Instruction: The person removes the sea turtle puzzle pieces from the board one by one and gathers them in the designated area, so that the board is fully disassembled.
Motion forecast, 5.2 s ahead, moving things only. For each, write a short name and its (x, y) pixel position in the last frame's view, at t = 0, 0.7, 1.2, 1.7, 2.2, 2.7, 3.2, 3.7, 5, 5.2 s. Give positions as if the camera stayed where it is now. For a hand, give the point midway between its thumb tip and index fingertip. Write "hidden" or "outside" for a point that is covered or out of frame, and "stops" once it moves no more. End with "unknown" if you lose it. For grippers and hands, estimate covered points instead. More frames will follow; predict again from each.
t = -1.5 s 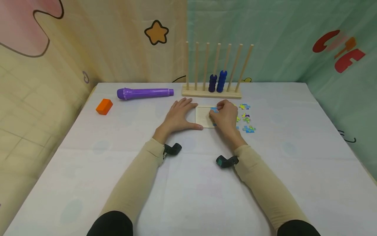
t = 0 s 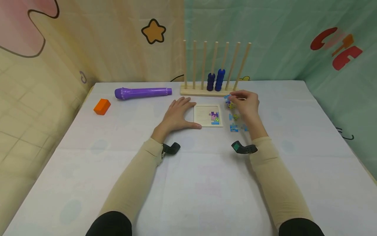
blue corner puzzle piece with purple tab: (227, 99) (255, 103) stops
right hand: (230, 95) (258, 99) (258, 99) (254, 103) (257, 105) (242, 100) (214, 107) (209, 115) stops

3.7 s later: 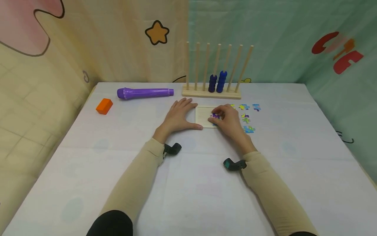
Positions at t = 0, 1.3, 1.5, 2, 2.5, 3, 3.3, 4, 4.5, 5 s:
purple patterned puzzle piece: (216, 116) (216, 115) (216, 115) (217, 116) (221, 109) (255, 107) (258, 119) stops
right hand: (210, 116) (210, 115) (211, 115) (215, 116) (221, 109) (257, 102) (262, 113) (262, 111) (266, 109) (238, 106)

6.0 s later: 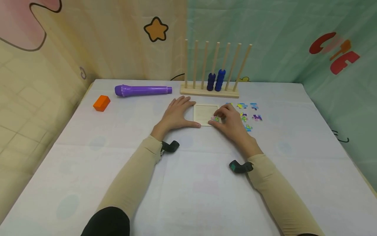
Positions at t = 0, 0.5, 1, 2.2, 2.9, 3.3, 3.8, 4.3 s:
blue, green and pink corner puzzle piece: (216, 119) (216, 118) (218, 119) (260, 127) stops
right hand: (211, 119) (211, 117) (215, 112) (261, 123) (267, 118) (268, 117) stops

